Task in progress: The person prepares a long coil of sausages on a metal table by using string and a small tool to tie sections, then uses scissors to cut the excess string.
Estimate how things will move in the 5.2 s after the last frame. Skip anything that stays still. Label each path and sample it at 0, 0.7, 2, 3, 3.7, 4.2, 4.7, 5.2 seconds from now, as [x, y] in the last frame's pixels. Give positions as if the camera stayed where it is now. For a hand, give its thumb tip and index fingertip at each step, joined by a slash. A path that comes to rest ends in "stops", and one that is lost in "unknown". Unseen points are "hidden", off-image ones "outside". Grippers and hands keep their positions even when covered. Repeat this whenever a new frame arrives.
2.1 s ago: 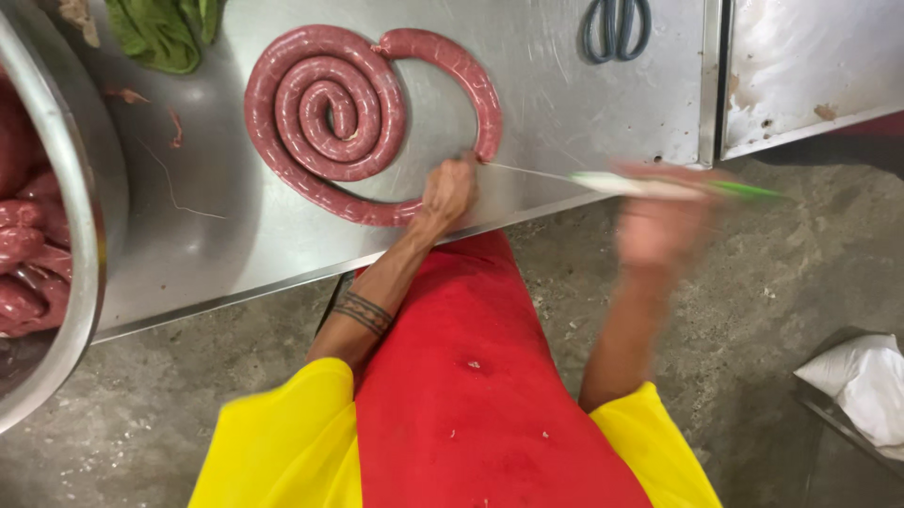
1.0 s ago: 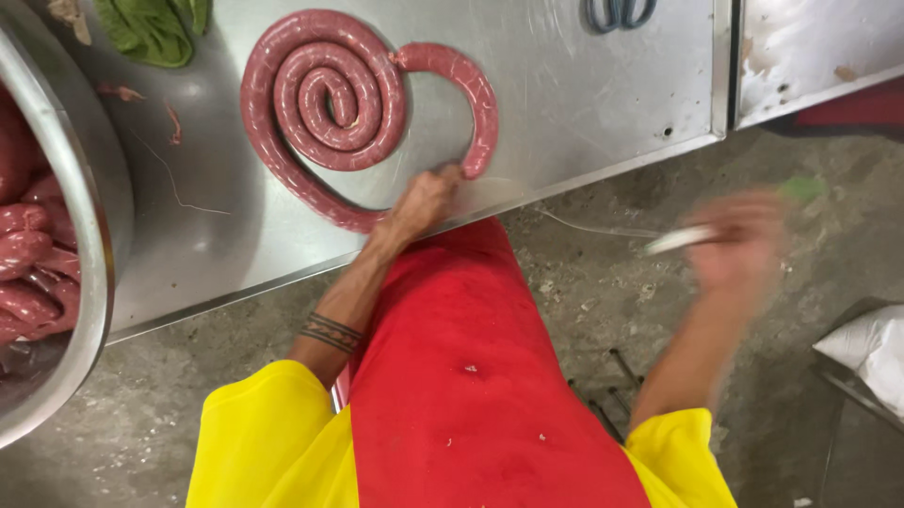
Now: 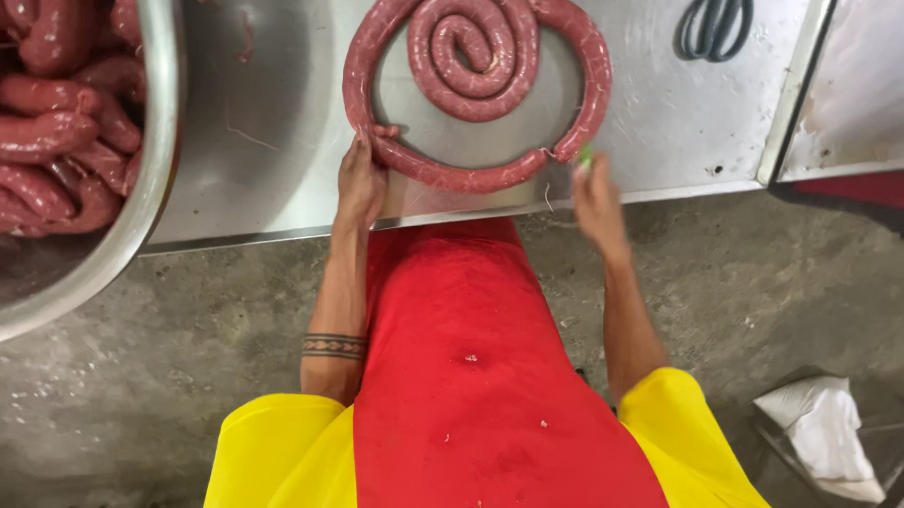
long coiled pink sausage: [476, 71] [481, 74] [449, 91] [442, 109] [461, 101] [478, 100] [412, 86] [397, 115]
green netting needle wound with white string: [583, 165] outside [363, 136] [439, 58] [357, 100] [593, 121] outside [683, 248]
left hand: [374, 136]/[391, 143] [399, 161]/[416, 170] [328, 163]/[336, 160] [346, 167]/[346, 159] [353, 181]/[358, 177] [395, 172]/[406, 177] [475, 173]/[470, 161] [514, 174]/[521, 177]
right hand: [573, 171]/[576, 161] outside [361, 152]/[347, 138] [400, 99]/[390, 91] [370, 113]/[362, 96] [596, 87]/[588, 87] outside [674, 238]/[668, 243]

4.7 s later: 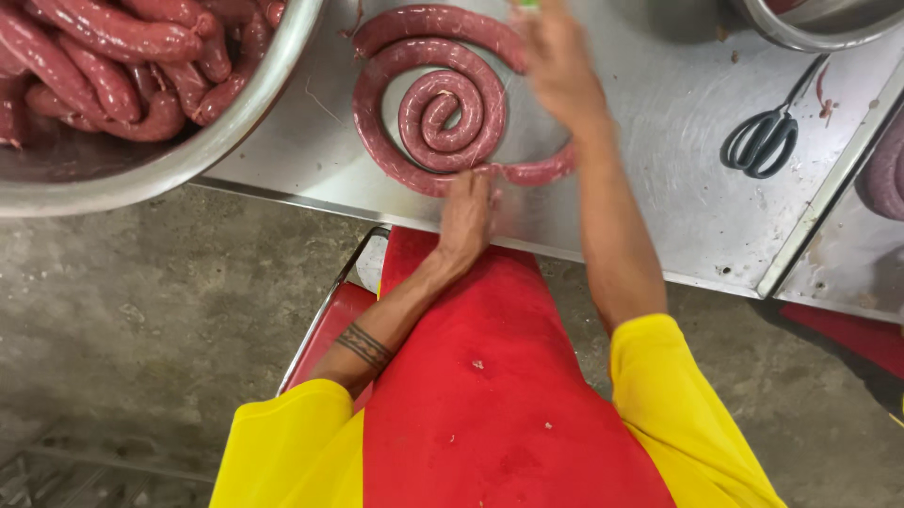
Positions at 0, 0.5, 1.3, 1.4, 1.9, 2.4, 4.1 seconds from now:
long coiled pink sausage: [459, 102] [435, 124] [430, 116] [424, 118] [455, 123] [421, 120] [447, 139]
green netting needle wound with white string: [528, 7] [666, 304] [784, 333] [792, 418] [557, 200] [760, 417] [767, 390]
left hand: [497, 194]/[494, 182] [529, 204]/[533, 209] [513, 189]/[515, 188] [511, 186]/[514, 189] [524, 184]/[528, 178] [512, 187]/[509, 185] [525, 224]/[528, 219]
right hand: [519, 22]/[517, 11] [660, 292]/[654, 296] [802, 346]/[777, 333] [804, 396]/[783, 396] [556, 208]/[561, 183] [792, 418]/[772, 421] [780, 393]/[773, 385]

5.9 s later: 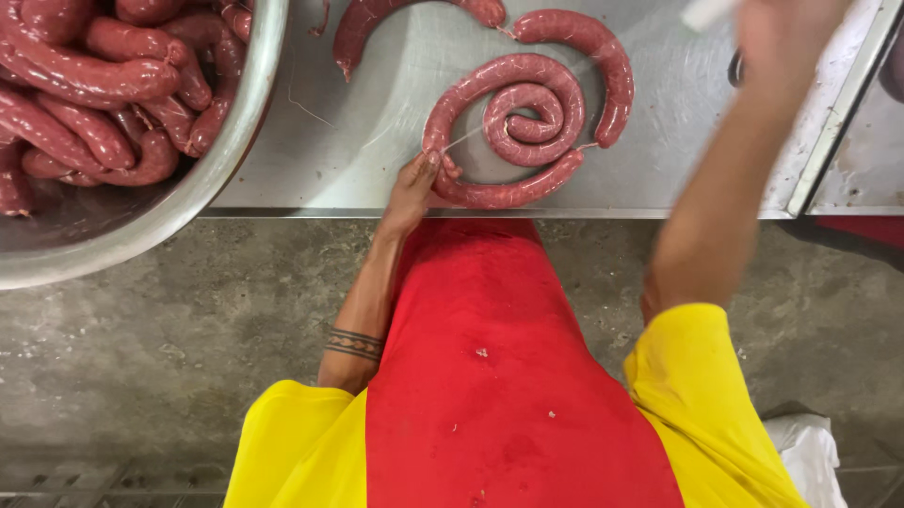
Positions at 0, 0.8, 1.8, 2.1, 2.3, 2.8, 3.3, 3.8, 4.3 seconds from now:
long coiled pink sausage: [508, 106] [497, 77] [486, 105] [502, 103] [490, 106] [492, 100] [500, 104] [481, 102] [487, 67]
green netting needle wound with white string: [713, 8] [495, 123] [658, 137] [590, 139] [735, 104] [396, 167] [705, 88] [591, 49] [865, 175]
left hand: [435, 157]/[449, 166] [428, 143]/[437, 141] [407, 151]/[417, 142] [398, 163]/[388, 144] [402, 156]/[413, 165] [388, 165]/[389, 154] [434, 159]/[446, 151] [461, 179]/[471, 178] [527, 185]/[522, 168]
right hand: outside [489, 118]/[481, 82] [715, 120]/[684, 137] [614, 127]/[600, 124] [763, 77]/[734, 90] [402, 189]/[391, 167] [728, 78]/[751, 54] [565, 68]/[594, 46] [902, 175]/[900, 151]

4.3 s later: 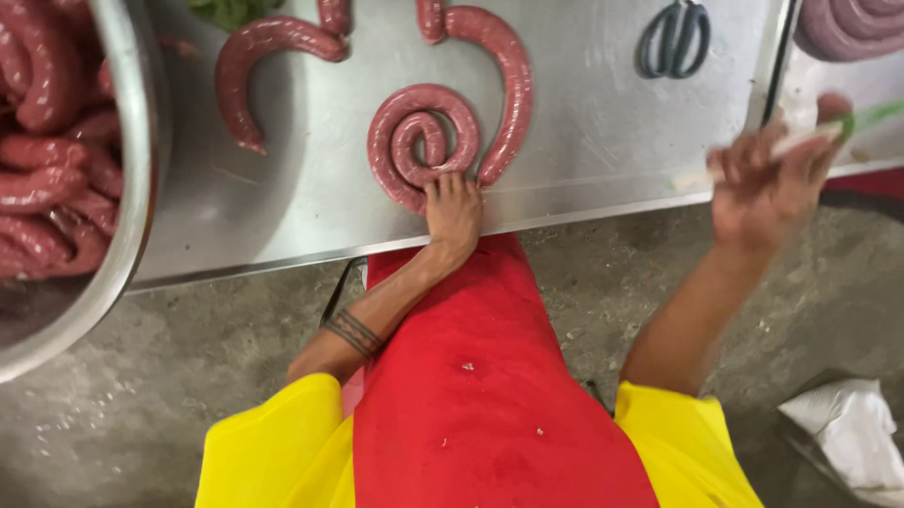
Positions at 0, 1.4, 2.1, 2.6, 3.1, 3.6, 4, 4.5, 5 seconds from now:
long coiled pink sausage: [417, 99] [437, 117] [435, 125] [414, 117] [427, 120] [415, 116] [439, 107] [435, 101] [439, 117]
green netting needle wound with white string: [791, 145] [544, 170] [553, 174] [578, 284] [605, 174] [829, 215] [530, 159] [607, 182] [439, 71]
left hand: [481, 203]/[473, 187] [499, 177]/[503, 187] [509, 189]/[508, 186] [503, 181]/[509, 178] [507, 199]/[512, 202] [465, 218]/[472, 212] [439, 131]/[414, 130] [402, 156]/[405, 167] [407, 181]/[425, 194]
right hand: [826, 141]/[822, 115] [537, 174]/[545, 152] [533, 177]/[530, 161] [574, 265]/[572, 256] [638, 156]/[618, 146] [836, 215]/[829, 214] [508, 159]/[540, 141] [590, 180]/[606, 168] [447, 19]/[450, 8]

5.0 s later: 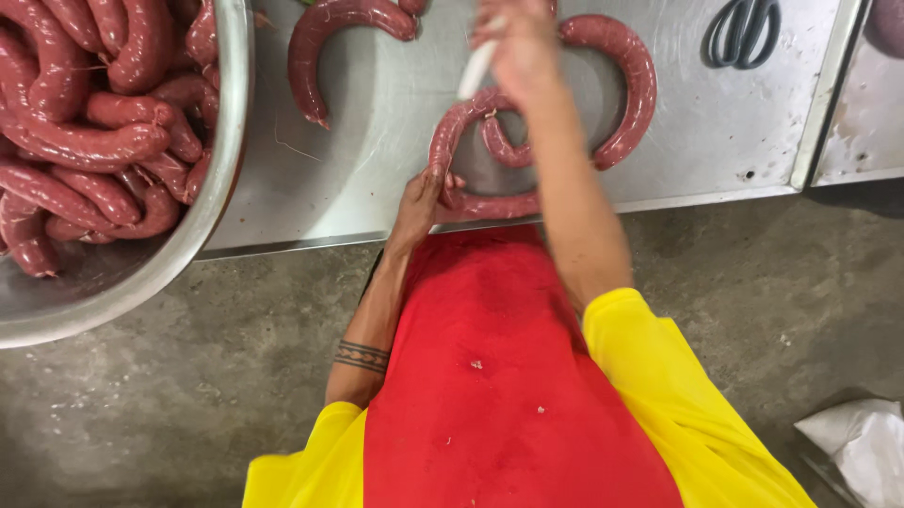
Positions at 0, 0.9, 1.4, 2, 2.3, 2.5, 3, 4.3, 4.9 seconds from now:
long coiled pink sausage: [477, 103] [474, 96] [470, 95] [462, 96] [459, 94] [466, 85] [441, 88] [437, 92] [450, 84]
green netting needle wound with white string: [483, 56] [402, 139] [591, 130] [404, 150] [684, 74] [886, 115] [512, 148] [385, 149] outside
left hand: [442, 164]/[456, 179] [424, 150]/[444, 163] [435, 152]/[449, 157] [408, 160]/[405, 149] [421, 164]/[430, 161] [433, 159]/[439, 150] [386, 164]/[390, 144] [378, 146]/[423, 147] [408, 149]/[421, 155]
right hand: [496, 5]/outside [394, 125]/[377, 121] [582, 128]/[571, 104] [416, 160]/[405, 136] [689, 81]/[708, 42] outside [508, 157]/[512, 137] [393, 143]/[378, 132] [679, 101]/[677, 84]

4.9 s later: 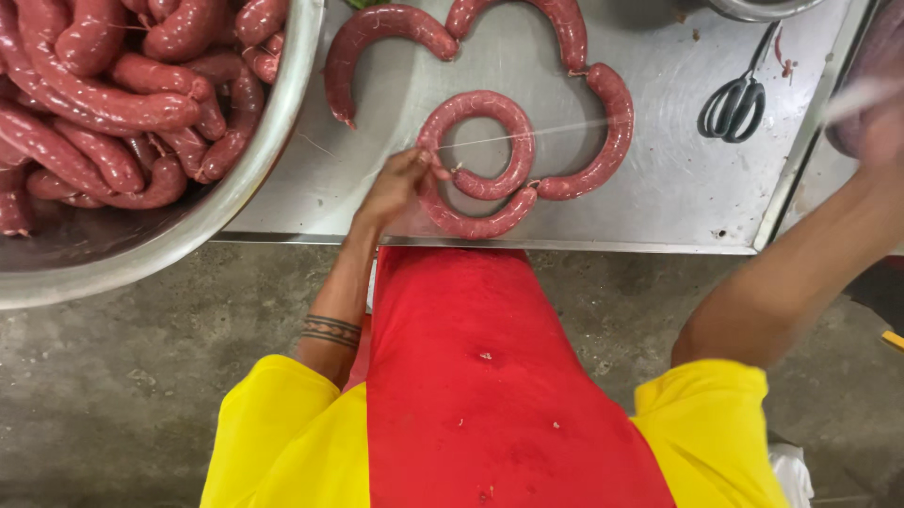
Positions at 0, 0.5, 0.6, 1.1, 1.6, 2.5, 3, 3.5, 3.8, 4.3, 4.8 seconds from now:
long coiled pink sausage: [480, 104] [475, 113] [474, 128] [460, 102] [450, 108] [433, 116] [438, 120] [442, 124] [443, 133] [478, 142] [514, 116]
green netting needle wound with white string: [864, 96] [427, 146] [414, 182] [587, 219] [441, 143] [653, 93] [377, 171] [723, 82] [580, 181] [704, 129] [574, 346]
left hand: [428, 157]/[439, 165] [398, 169]/[402, 159] [387, 165]/[391, 151] [367, 151]/[374, 142] [370, 162]/[375, 155] [355, 175]/[353, 168] [356, 192]/[354, 175] [372, 182]/[372, 184] [378, 199]/[383, 204] [520, 200]/[510, 184] [543, 217]/[544, 218]
right hand: [674, 159]/[675, 144] [424, 169]/[400, 146] [418, 188]/[402, 160] [577, 208]/[572, 185] [461, 145]/[448, 136] [603, 103]/[601, 106] [392, 192]/[369, 158] [802, 69]/[750, 100] [573, 152]/[590, 144] [733, 146]/[739, 129] [585, 331]/[584, 323]

